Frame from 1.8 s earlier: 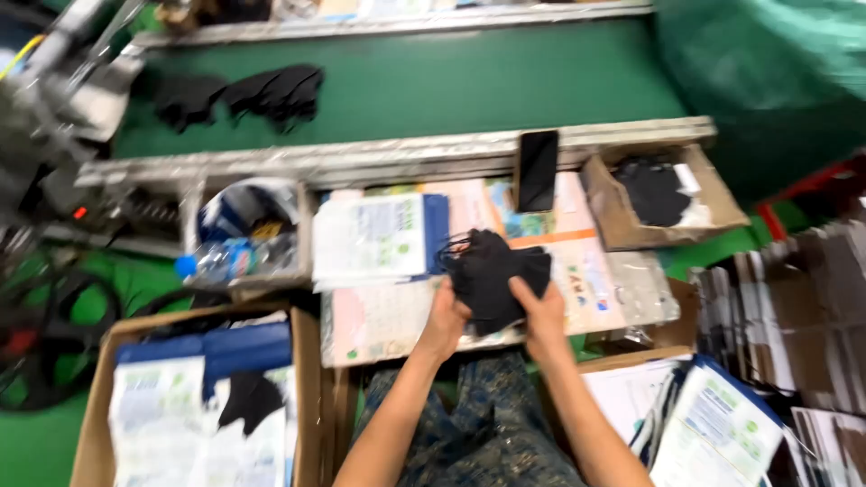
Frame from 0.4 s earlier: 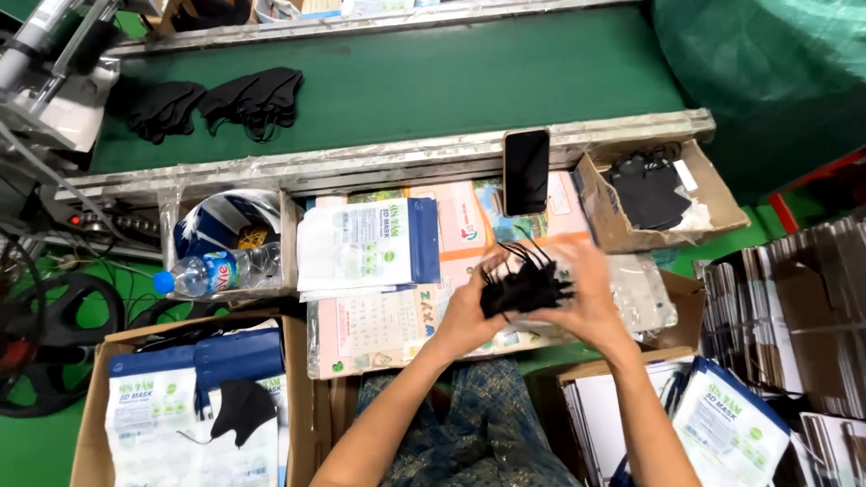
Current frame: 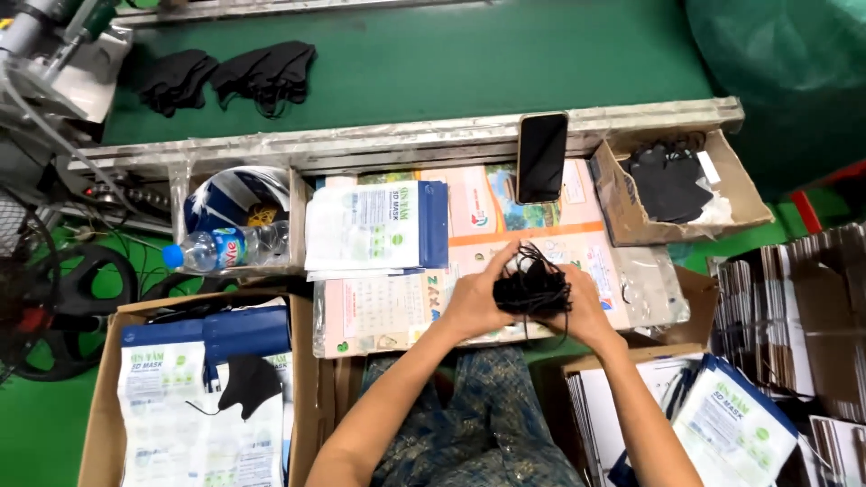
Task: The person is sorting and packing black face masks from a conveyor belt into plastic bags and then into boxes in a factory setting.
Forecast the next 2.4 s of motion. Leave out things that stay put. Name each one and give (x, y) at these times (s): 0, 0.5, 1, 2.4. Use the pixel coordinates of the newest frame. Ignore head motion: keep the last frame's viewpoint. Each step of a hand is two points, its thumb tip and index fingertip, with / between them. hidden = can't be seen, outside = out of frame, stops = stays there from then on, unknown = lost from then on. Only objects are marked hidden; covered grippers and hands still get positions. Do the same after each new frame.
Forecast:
stack of black masks: (530, 288) (535, 314) (546, 254) hidden
white and blue mask bag: (382, 226) (382, 226) (388, 227) (489, 316)
left hand: (520, 317)/(510, 241) (528, 321)/(555, 274) (447, 231)/(443, 230) (513, 288)/(495, 221)
right hand: (532, 311)/(540, 268) (518, 312)/(530, 248) (526, 269)/(544, 245) (541, 284)/(538, 276)

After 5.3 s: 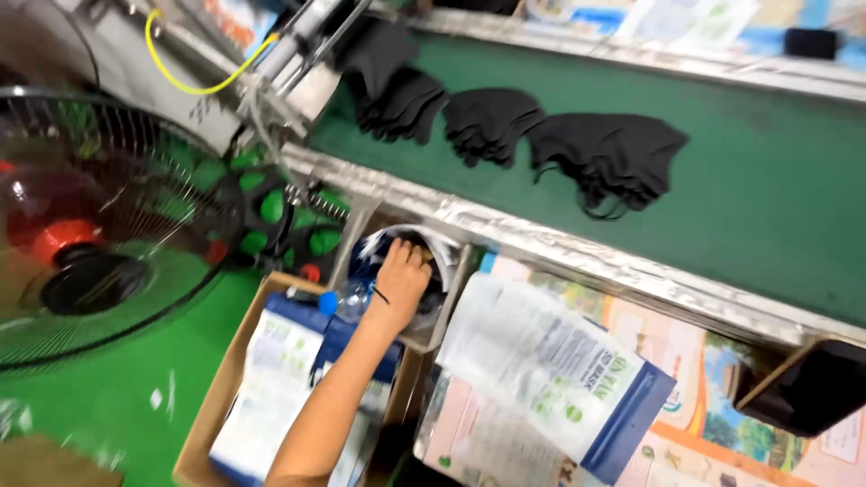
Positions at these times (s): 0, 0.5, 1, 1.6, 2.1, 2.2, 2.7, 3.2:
stack of black masks: (606, 156) (606, 156) (816, 189) (673, 382) outside outside outside (742, 473)
left hand: (424, 269)/(424, 264) (759, 220)/(740, 104) (784, 194)/(793, 164) (652, 382)/(673, 357) outside/(708, 469) outside/(711, 468) (623, 424)/(628, 373) outside/(708, 455)

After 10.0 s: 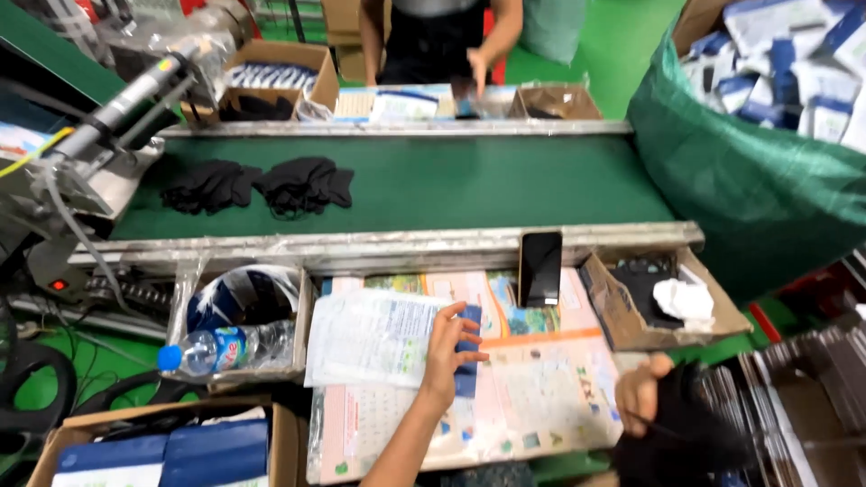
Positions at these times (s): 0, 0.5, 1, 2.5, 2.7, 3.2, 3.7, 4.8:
stack of black masks: (681, 430) (527, 345) (520, 396) (561, 456) outside hidden hidden hidden
white and blue mask bag: (403, 342) (403, 342) (403, 342) (435, 383) (462, 415) outside outside (428, 369)
left hand: (465, 328)/(472, 311) (529, 376)/(520, 352) (520, 418)/(517, 362) (478, 374)/(479, 373) (480, 389)/(484, 346) (503, 397)/(504, 355) (561, 483)/(557, 372) (452, 363)/(447, 359)
right hand: (601, 381)/(600, 346) (559, 369)/(597, 327) (523, 412)/(526, 348) (516, 395)/(521, 371) (516, 415)/(529, 389) outside/(865, 460) outside (478, 368)/(476, 355)

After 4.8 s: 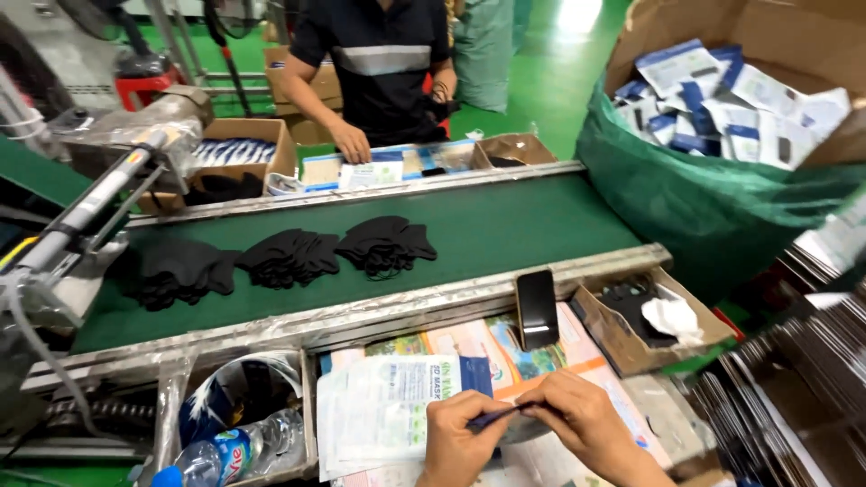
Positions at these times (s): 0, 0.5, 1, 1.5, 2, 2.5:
stack of black masks: (386, 245) (386, 245) (386, 245) (531, 272) (639, 398) (563, 393)
white and blue mask bag: (511, 422) (523, 371) hidden hidden hidden hidden
left hand: (510, 411)/(505, 408) (526, 363)/(515, 363) (500, 249)/(457, 210) (517, 271)/(513, 258) (487, 391)/(486, 369) (548, 418)/(541, 392)
right hand: (534, 411)/(530, 398) (559, 377)/(553, 362) unknown

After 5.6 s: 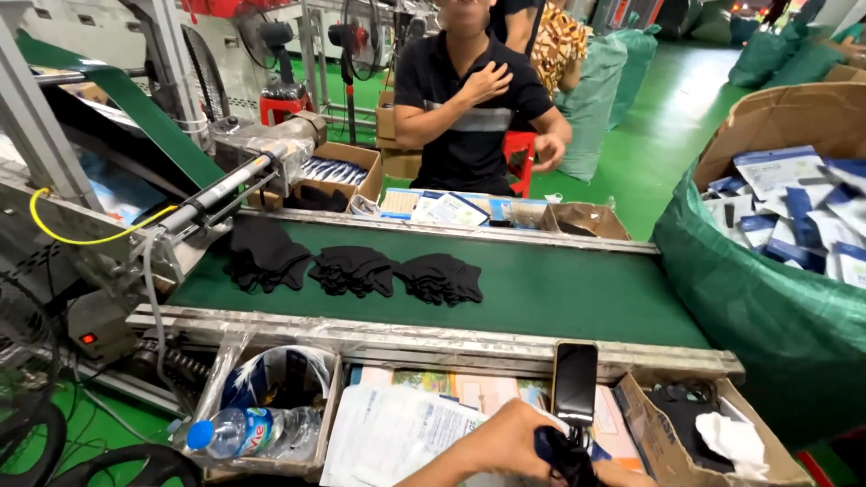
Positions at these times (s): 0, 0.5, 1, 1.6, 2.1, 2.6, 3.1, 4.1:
stack of black masks: (352, 271) (352, 271) (352, 271) (352, 271) (352, 271) (509, 302) outside outside
white and blue mask bag: (534, 440) (563, 476) (581, 482) (568, 472) hidden hidden hidden hidden
left hand: (558, 478)/(546, 456) outside/(570, 475) outside/(590, 472) (516, 388)/(534, 380) (507, 332)/(497, 275) (497, 313)/(493, 297) (532, 451)/(528, 414) outside/(579, 453)

